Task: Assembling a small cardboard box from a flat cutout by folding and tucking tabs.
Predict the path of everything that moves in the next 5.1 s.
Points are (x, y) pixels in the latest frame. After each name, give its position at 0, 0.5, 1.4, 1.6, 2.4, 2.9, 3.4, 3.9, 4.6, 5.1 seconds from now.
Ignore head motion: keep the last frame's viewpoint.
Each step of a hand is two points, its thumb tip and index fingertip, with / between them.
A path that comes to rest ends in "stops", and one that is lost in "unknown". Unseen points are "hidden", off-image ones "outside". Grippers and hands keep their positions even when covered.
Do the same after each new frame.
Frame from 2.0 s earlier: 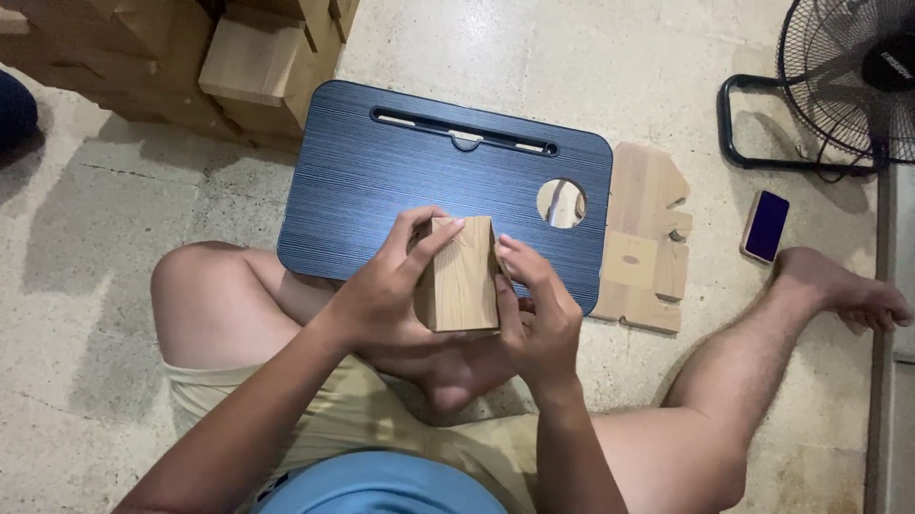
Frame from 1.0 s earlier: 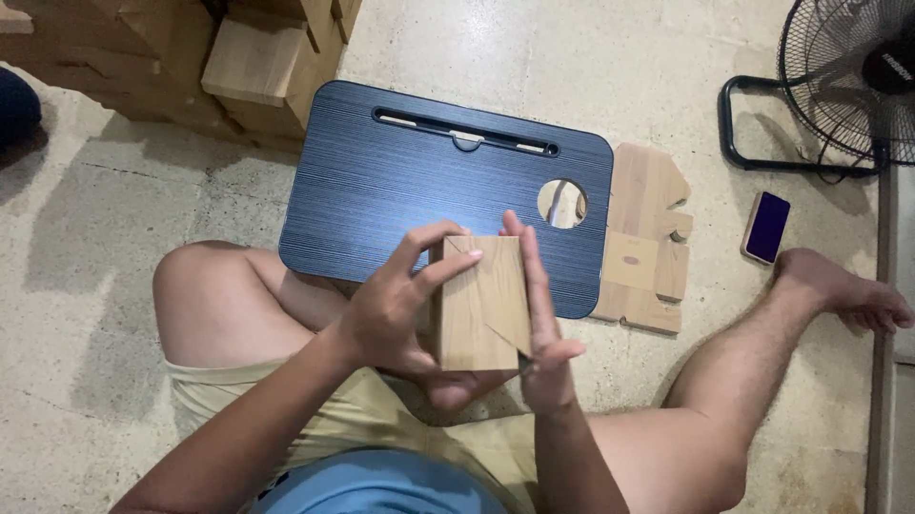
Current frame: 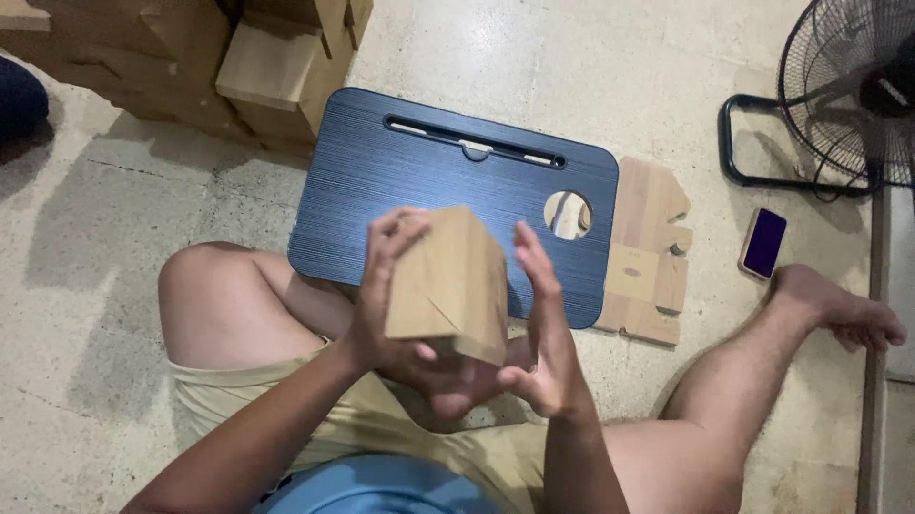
small wood-grain cardboard box: (446, 283) (361, 189) (254, 37) (256, 36) (247, 34) stops
wood-grain cardboard box cutout: (643, 253) (643, 253) (643, 253) (643, 253) (643, 253) (644, 249) (640, 246) (641, 246) (718, 237) (467, 242)
left hand: (443, 374)/(425, 221) (309, 290)/(255, 194) (310, 266)/(318, 239) (310, 266)/(321, 241) (427, 279)/(418, 279) (504, 255)/(499, 256) (501, 250)/(494, 253) (503, 259)/(494, 258) (457, 294)/(519, 276) (474, 372)/(482, 351)
right hand: (499, 398)/(518, 246) (372, 255)/(397, 188) (256, 82)/(258, 32) (258, 82)/(258, 32) (664, 293)/(694, 274) (622, 301)/(674, 296) (618, 293)/(669, 288) (631, 292)/(682, 290) (736, 278)/(740, 237) (518, 320)/(501, 306)

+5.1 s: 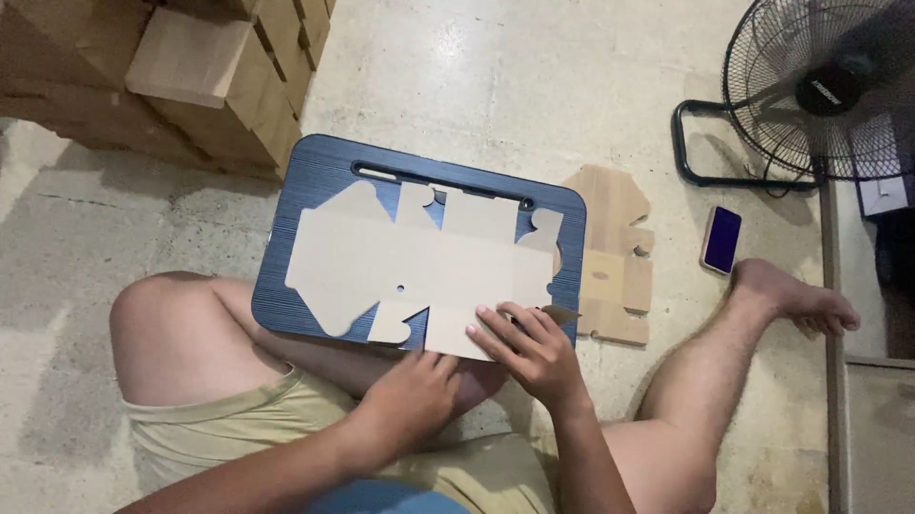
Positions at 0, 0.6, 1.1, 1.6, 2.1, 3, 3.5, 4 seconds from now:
wood-grain cardboard box cutout: (429, 266) (437, 273) (442, 276) (430, 271) (427, 271) (421, 269) (424, 281) (463, 284)
left hand: (450, 392)/(458, 370) (462, 326)/(456, 265) (466, 332)/(481, 276) (459, 314)/(471, 269) (492, 273)/(506, 238) (495, 284)/(499, 237) (451, 264)/(457, 224) (452, 322)/(470, 276)
right hand: (489, 337)/(471, 325) (524, 330)/(567, 298) (518, 332)/(564, 300) (459, 334)/(495, 283) (492, 348)/(514, 287) (449, 329)/(491, 285) (501, 338)/(519, 278) (604, 308)/(596, 286)

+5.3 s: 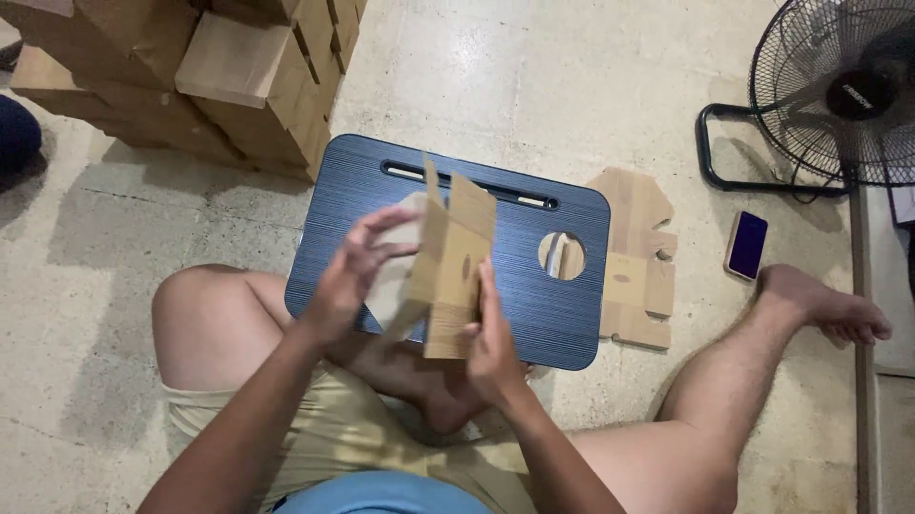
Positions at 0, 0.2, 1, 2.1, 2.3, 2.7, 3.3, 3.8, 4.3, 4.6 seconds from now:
wood-grain cardboard box cutout: (440, 264) (443, 262) (451, 271) (481, 271) (474, 265) (443, 272) (433, 275) stops
left hand: (349, 237)/(402, 208) (487, 335)/(513, 280) (341, 253)/(303, 226) (494, 342)/(486, 285) (521, 386)/(528, 345) (459, 324)/(471, 283) (458, 313)/(472, 278) (457, 312)/(470, 277) (458, 311)/(469, 278) (465, 313)/(476, 280)
right hand: (469, 330)/(482, 266) (561, 296)/(506, 260) (486, 331)/(499, 284) (482, 330)/(500, 278) (489, 335)/(501, 279) (525, 389)/(515, 315) (517, 333)/(547, 264) (543, 259)/(571, 215) (559, 280)/(530, 269) (513, 248)/(508, 207)

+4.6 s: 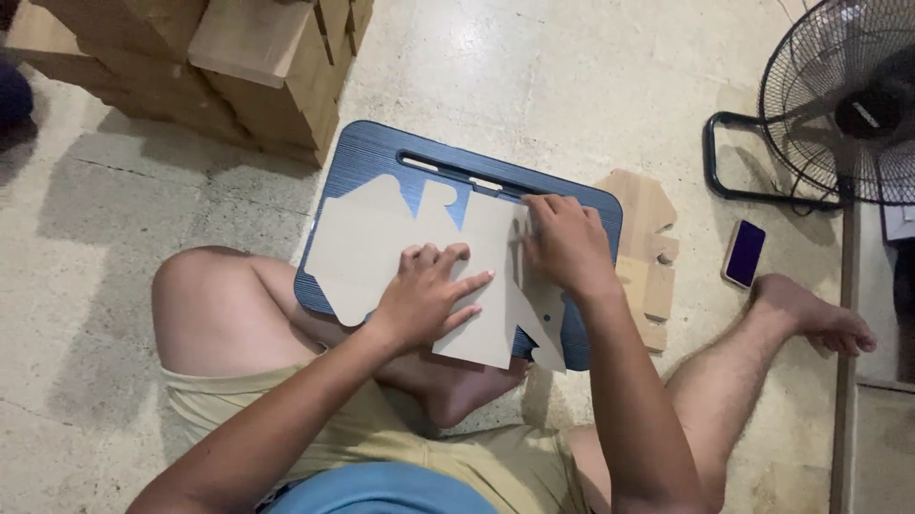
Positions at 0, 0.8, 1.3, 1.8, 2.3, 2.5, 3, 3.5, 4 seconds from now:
left hand: (476, 308)/(488, 276) (423, 259)/(439, 246) (413, 264)/(422, 249) (390, 264)/(402, 260) (399, 278)/(408, 270) (400, 275)/(411, 264) (403, 273)/(405, 263) (397, 270)/(396, 264) (380, 260)/(381, 257)
right hand: (527, 246)/(524, 204) (472, 299)/(494, 256) (461, 341)/(446, 304) (487, 314)/(506, 263) (444, 245)/(446, 194) (459, 228)/(463, 169) (452, 232)/(455, 185) (412, 272)/(432, 256) (408, 220)/(414, 165)

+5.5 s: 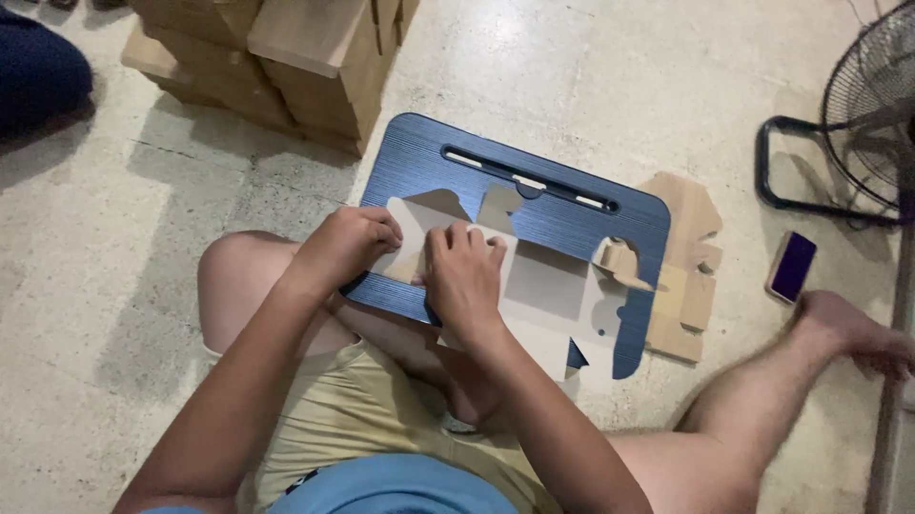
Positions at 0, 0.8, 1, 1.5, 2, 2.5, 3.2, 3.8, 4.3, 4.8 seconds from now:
left hand: (398, 247)/(396, 249) (433, 273)/(426, 237) (434, 272)/(428, 237) (436, 275)/(423, 239) (532, 350)/(544, 297) (528, 299)/(534, 295) (535, 308)/(541, 312) (509, 318)/(514, 319) (450, 375)/(478, 287) (500, 306)/(498, 302)
right hand: (419, 285)/(436, 242) (486, 303)/(493, 297) (476, 298)/(498, 271) (514, 386)/(526, 299) (559, 326)/(565, 299) (594, 394)/(590, 366) (567, 305)/(568, 313) (572, 326)/(572, 327) (562, 322)/(564, 331) (556, 320)/(554, 324)

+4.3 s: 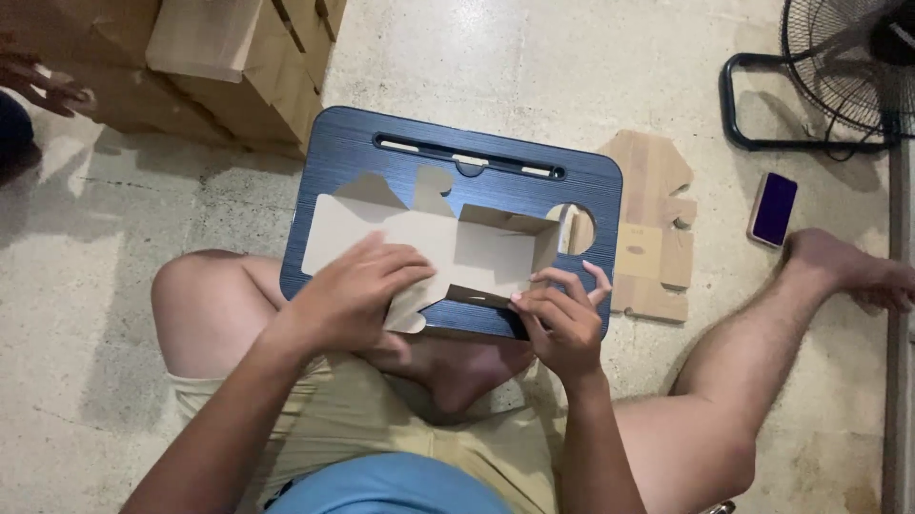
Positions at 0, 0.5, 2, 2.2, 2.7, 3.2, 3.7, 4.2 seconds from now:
wood-grain cardboard box cutout: (445, 251) (440, 244) (442, 246) (414, 256) (463, 246) (484, 234) (483, 231) (502, 233)
left hand: (407, 368)/(426, 274) (441, 290)/(440, 286) (480, 349)/(462, 292) (442, 313)/(448, 295) (448, 292)/(463, 300) (460, 276)/(458, 281) (469, 292)/(463, 282) (527, 291)/(532, 278)
right hand: (512, 297)/(513, 306) (504, 296)/(500, 300) (511, 310)/(502, 307) (486, 318)/(465, 320) (494, 301)/(495, 308) (497, 289)/(502, 293) (491, 287)/(490, 294) (502, 300)/(499, 299)

